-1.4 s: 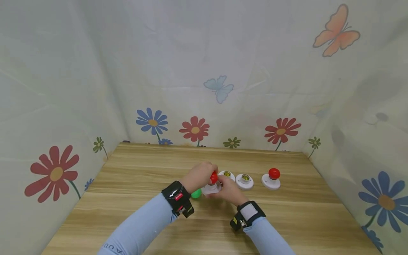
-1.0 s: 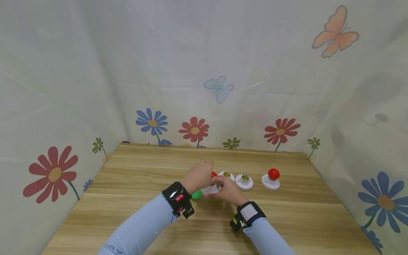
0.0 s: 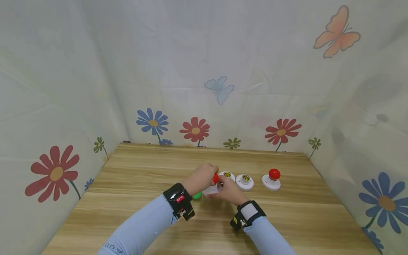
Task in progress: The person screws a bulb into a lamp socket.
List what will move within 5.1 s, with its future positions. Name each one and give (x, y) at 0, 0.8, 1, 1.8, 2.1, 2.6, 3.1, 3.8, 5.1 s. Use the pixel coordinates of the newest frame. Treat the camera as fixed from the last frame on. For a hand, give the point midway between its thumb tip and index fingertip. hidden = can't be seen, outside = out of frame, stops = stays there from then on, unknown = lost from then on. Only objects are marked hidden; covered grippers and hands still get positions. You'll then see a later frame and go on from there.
red light bulb: (215, 178) (212, 180) (213, 179) (213, 179) (231, 167) (304, 156) (295, 181) stops
white lamp socket: (212, 189) (210, 190) (211, 189) (212, 189) (227, 176) (296, 159) (289, 187) stops
left hand: (218, 177) (215, 171) (201, 148) (169, 174) (169, 174) (168, 174) (167, 176) stops
right hand: (211, 185) (211, 187) (212, 186) (213, 186) (228, 173) (297, 157) (290, 188) (292, 139) (243, 162)

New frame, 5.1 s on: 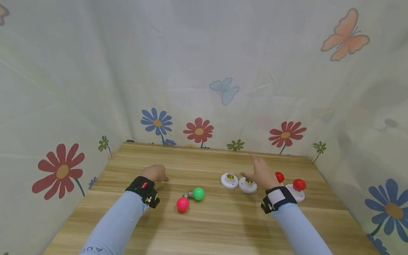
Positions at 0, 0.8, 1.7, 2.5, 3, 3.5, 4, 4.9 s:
white lamp socket: (248, 185) (246, 184) (221, 169) (222, 174) (223, 175) (221, 175) (216, 176) (216, 180)
green light bulb: (198, 193) (198, 193) (198, 193) (198, 193) (201, 195) (202, 168) (215, 148) (216, 167)
left hand: (170, 179) (170, 179) (170, 180) (196, 164) (204, 193) (209, 169) (222, 148) (223, 166)
right hand: (246, 164) (246, 182) (221, 168) (221, 172) (223, 172) (221, 174) (216, 174) (213, 175)

